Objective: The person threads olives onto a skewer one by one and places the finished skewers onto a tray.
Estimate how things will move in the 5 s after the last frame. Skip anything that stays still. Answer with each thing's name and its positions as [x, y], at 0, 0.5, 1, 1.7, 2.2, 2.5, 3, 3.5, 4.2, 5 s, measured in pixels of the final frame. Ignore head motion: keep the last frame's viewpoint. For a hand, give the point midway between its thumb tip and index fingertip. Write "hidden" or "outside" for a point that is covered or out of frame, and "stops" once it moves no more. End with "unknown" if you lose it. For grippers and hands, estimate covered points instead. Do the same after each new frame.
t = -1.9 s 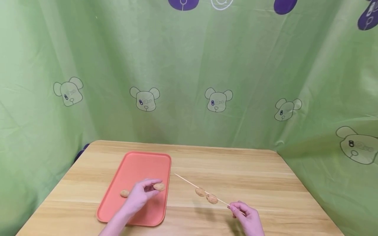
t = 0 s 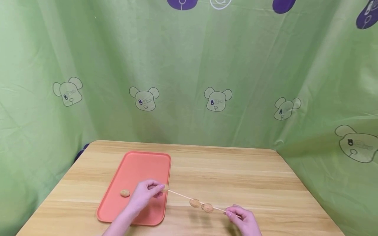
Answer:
wooden skewer with olives: [200, 203] [202, 203] [200, 202] [200, 201] [197, 200] [197, 200] [196, 200] [197, 201] [211, 195] [211, 195]
tan olive: [164, 188] [167, 190] [170, 191] [169, 187] [174, 191] [176, 191] [178, 192] [180, 194] [194, 186] [194, 186]
left hand: [174, 185] [178, 188] [180, 188] [182, 187] [186, 191] [187, 192] [189, 193] [190, 193] [164, 185] [134, 186]
right hand: [234, 211] [236, 210] [234, 209] [234, 209] [231, 207] [230, 206] [229, 207] [231, 207] [243, 206] [242, 205]

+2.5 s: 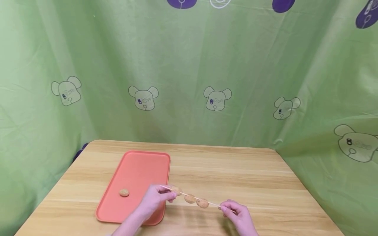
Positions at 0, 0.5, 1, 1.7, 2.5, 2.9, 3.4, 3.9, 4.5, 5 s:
wooden skewer with olives: [196, 199] [195, 199] [196, 200] [210, 195] [210, 194] [209, 194] [209, 195] [209, 195] [208, 195] [205, 198]
tan olive: [175, 191] [178, 192] [180, 194] [194, 186] [194, 185] [194, 185] [193, 187] [193, 187] [193, 187] [189, 191]
tan olive: [124, 193] [124, 193] [124, 193] [124, 193] [124, 193] [124, 192] [125, 193] [128, 191] [143, 186] [153, 183]
left hand: [187, 191] [189, 192] [190, 193] [163, 185] [134, 186] [135, 188] [137, 189] [141, 188] [155, 184] [164, 181]
right hand: [229, 206] [228, 206] [230, 207] [242, 205] [242, 205] [242, 205] [242, 206] [240, 206] [241, 205] [238, 207]

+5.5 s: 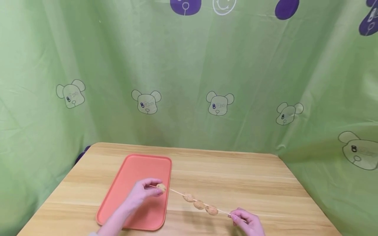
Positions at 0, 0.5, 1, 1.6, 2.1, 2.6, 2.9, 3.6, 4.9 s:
wooden skewer with olives: [206, 206] [203, 207] [202, 208] [202, 209] [200, 210] [198, 210] [194, 214] [181, 207] [157, 183]
tan olive: [188, 198] [187, 200] [186, 200] [185, 201] [183, 200] [182, 201] [179, 202] [170, 192] [154, 171]
tan olive: [161, 188] [164, 190] [168, 192] [172, 195] [172, 196] [170, 195] [169, 195] [162, 183] [153, 164]
left hand: [172, 185] [174, 188] [178, 191] [181, 193] [181, 194] [180, 194] [178, 192] [167, 181] [118, 206]
right hand: [238, 215] [237, 216] [236, 216] [235, 217] [233, 218] [231, 220] [226, 227] [208, 229] [169, 200]

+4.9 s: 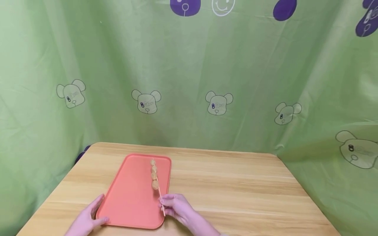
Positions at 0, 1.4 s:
wooden skewer with olives: [157, 182] [140, 188]
tan olive: [154, 170] [145, 175]
tan olive: [153, 163] [146, 168]
right hand: [168, 198] [144, 205]

